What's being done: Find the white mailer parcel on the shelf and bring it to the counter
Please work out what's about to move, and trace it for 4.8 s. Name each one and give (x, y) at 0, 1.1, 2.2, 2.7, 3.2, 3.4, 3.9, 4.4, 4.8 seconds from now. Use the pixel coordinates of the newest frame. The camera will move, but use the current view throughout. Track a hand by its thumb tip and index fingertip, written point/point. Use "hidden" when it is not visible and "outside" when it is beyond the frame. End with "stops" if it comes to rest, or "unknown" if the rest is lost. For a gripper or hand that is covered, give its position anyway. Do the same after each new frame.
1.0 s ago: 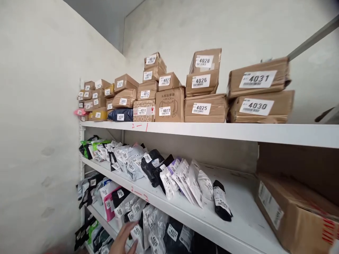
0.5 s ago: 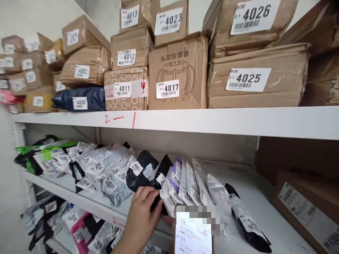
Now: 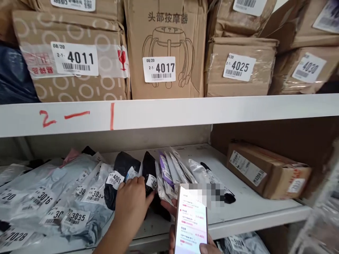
white mailer parcel labeled 4007: hidden (148, 192) (119, 173) (137, 199) (160, 235) (164, 242) outside outside hidden
smartphone: hidden (177, 227) (198, 235) (220, 172) (224, 173) (256, 219) hidden hidden hidden
left hand: (148, 187)/(143, 182) (142, 175)/(146, 179) (118, 174)/(126, 158) unknown

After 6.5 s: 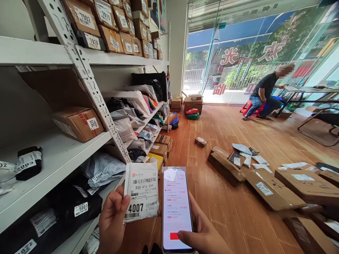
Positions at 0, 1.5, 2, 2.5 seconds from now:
white mailer parcel labeled 4007: (142, 190) hidden (127, 221) (130, 224)
smartphone: (176, 209) (172, 213) (173, 215) (169, 223)
right hand: (180, 238)/(174, 184) (174, 245)/(169, 190) (175, 245)/(173, 191) outside/(166, 198)

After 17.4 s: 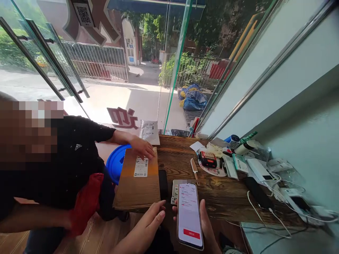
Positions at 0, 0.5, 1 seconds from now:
smartphone: (190, 214) (173, 224) (173, 221)
left hand: (162, 210)/(166, 202) (160, 207)/(168, 200) (162, 205)/(168, 195)
right hand: (200, 197)/(179, 199) (182, 222)/(172, 204) outside/(176, 202)

